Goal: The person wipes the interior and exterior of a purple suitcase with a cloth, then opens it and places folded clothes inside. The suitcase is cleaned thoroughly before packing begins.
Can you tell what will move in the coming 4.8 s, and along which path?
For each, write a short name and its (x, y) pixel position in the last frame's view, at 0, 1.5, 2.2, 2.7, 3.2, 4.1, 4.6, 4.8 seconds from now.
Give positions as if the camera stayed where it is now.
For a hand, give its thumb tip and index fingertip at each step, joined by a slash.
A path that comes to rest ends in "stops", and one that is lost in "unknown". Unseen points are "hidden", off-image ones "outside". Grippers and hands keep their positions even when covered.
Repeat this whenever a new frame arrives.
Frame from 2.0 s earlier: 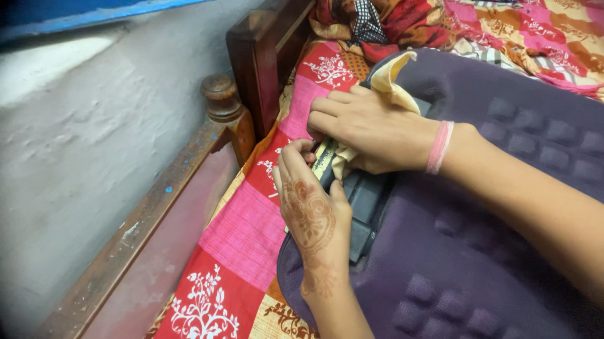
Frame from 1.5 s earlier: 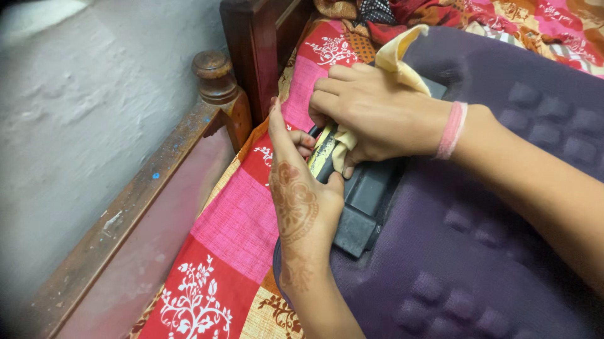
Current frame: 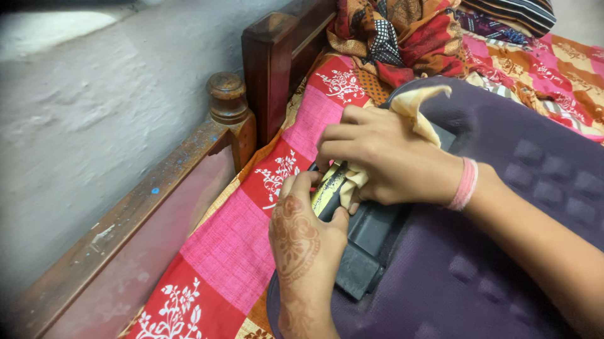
purple wheeled suitcase: (505, 250) (505, 250) (505, 250) (505, 250) (505, 250) (505, 250) (511, 277) (544, 291)
pale yellow cloth: (396, 127) (392, 129) (373, 202) (432, 134) (346, 252) outside outside outside
left hand: (345, 206)/(319, 179) (324, 205)/(303, 173) (284, 222)/(286, 195) (258, 229)/(282, 191) (232, 239)/(284, 187) outside outside outside
right hand: (351, 189)/(329, 166) (341, 189)/(326, 150) (373, 247)/(350, 228) (398, 183)/(386, 163) (336, 316)/(312, 299) outside outside outside

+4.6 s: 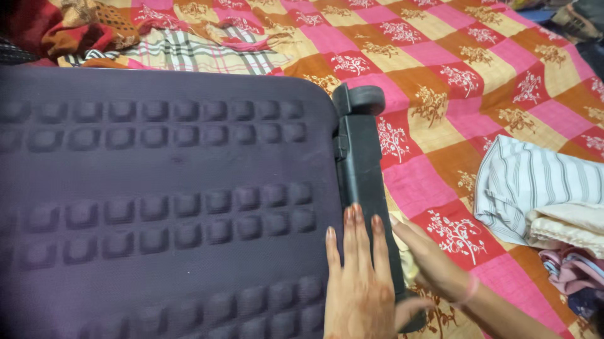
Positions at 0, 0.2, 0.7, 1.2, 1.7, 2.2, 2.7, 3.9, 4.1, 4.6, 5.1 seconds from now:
purple wheeled suitcase: (170, 217) (164, 219) outside hidden hidden hidden hidden hidden hidden hidden hidden
pale yellow cloth: (404, 250) (397, 235) (249, 253) hidden hidden hidden hidden hidden hidden hidden hidden
left hand: (433, 308)/(370, 218) (450, 331)/(379, 238) unknown
right hand: (394, 222)/(376, 218) (391, 210)/(366, 207) (45, 60)/(129, 162) unknown

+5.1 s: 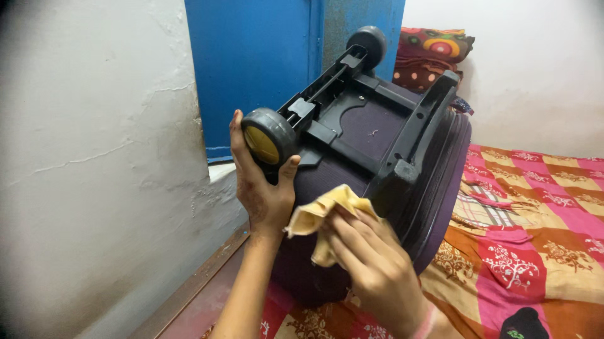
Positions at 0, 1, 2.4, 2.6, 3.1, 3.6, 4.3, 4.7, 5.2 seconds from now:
purple wheeled suitcase: (363, 179) (365, 183) (348, 184) (340, 187) (344, 184) (348, 181) (337, 182) (348, 173) (350, 168)
pale yellow cloth: (330, 218) (359, 280) (399, 101) (385, 128) (368, 127) (364, 127) (355, 132) (328, 132) (335, 136)
left hand: (301, 155)/(235, 118) (338, 156)/(268, 121) (316, 181)/(321, 156) (295, 177)/(303, 158) (335, 172)/(322, 166) (298, 150)/(305, 158) (333, 146)/(324, 158) (292, 139)/(269, 103) (301, 131)/(283, 100)
right hand: (338, 251)/(333, 225) (349, 277)/(351, 264) (412, 47)/(417, 35) (381, 104)/(380, 92) (365, 110)/(360, 103) (359, 107)/(359, 98) (358, 114)/(366, 92) (301, 98)/(303, 88) (334, 101)/(324, 93)

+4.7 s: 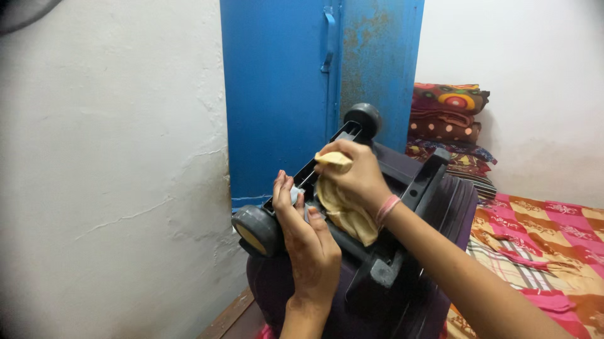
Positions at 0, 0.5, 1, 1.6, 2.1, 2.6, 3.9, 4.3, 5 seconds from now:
purple wheeled suitcase: (359, 245) (360, 243) (354, 248) (364, 256) (354, 254) (362, 250) (350, 256) (337, 250) (335, 243)
pale yellow cloth: (342, 198) (348, 199) (370, 191) (377, 249) (400, 153) (413, 168) (435, 214) (426, 190) (425, 199)
left hand: (307, 211)/(287, 178) (315, 209)/(300, 175) (357, 219)/(338, 191) (354, 229)/(325, 188) (348, 228)/(336, 198) (380, 200)/(376, 179) (405, 196)/(406, 179) (411, 203)/(388, 170) (405, 192)/(389, 169)
right hand: (316, 167)/(319, 157) (348, 167)/(339, 160) (383, 191)/(370, 181) (367, 241)/(368, 235) (418, 142)/(416, 136) (405, 165)/(409, 154) (429, 230)/(427, 222) (428, 199)/(424, 187) (419, 201)/(423, 190)

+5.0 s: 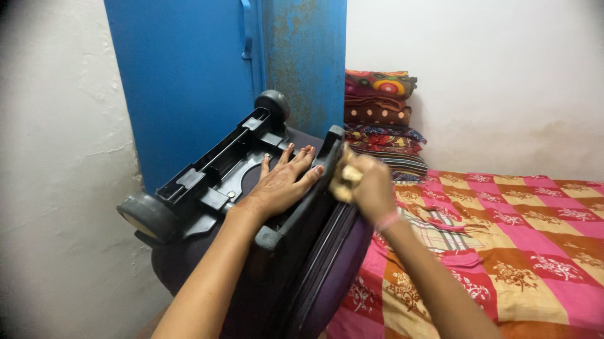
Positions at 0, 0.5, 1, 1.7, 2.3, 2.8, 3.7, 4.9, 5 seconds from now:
purple wheeled suitcase: (260, 231) (262, 231) (262, 233) (265, 225) (256, 228) (254, 242) (254, 248) (325, 264) (316, 270)
pale yellow cloth: (345, 177) (303, 254) (355, 152) (255, 333) (279, 212) (263, 186) (256, 198) (385, 164) (391, 163)
left hand: (322, 172)/(311, 151) (320, 170)/(309, 149) (321, 170)/(311, 150) (316, 165)/(308, 146) (215, 135)/(254, 142) (286, 267)/(203, 223) (220, 206)/(227, 181) (368, 305)/(309, 286) (411, 307)/(362, 279)
right hand: (340, 180)/(343, 168) (298, 287)/(292, 278) (344, 166)/(344, 154) outside/(234, 329) (279, 212)/(283, 195) (265, 182)/(267, 169) (210, 232)/(245, 183) (354, 148)/(383, 149) (358, 144)/(386, 144)

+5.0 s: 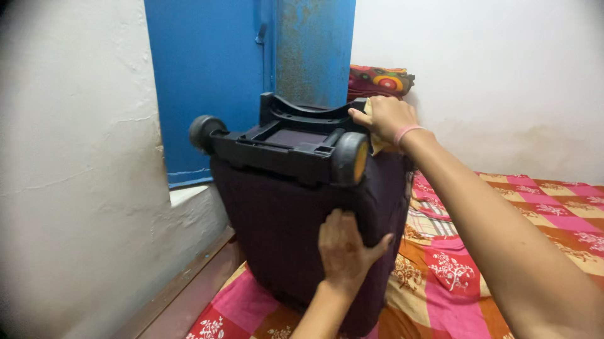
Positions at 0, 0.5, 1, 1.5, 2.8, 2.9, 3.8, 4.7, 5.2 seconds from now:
purple wheeled suitcase: (311, 212) (299, 210) (308, 194) (367, 193) (500, 210) (499, 214) (510, 218) (509, 228) (520, 223)
pale yellow cloth: (377, 130) (344, 153) (356, 136) (438, 147) (587, 227) (590, 229) (516, 228) outside (478, 215)
left hand: (385, 236)/(348, 212) (369, 201)/(364, 157) (280, 160)/(221, 147) (356, 157)/(307, 142) (499, 205)/(493, 183) (497, 209)/(493, 187) (498, 199)/(507, 191) (469, 178)/(460, 166) (450, 168)/(465, 174)
right hand: (350, 112)/(374, 115) (317, 134)/(353, 95) (342, 120)/(372, 94) (445, 111)/(457, 119) (544, 207)/(546, 194) (556, 200)/(559, 190) (505, 235)/(525, 222) outside (461, 222)/(457, 206)

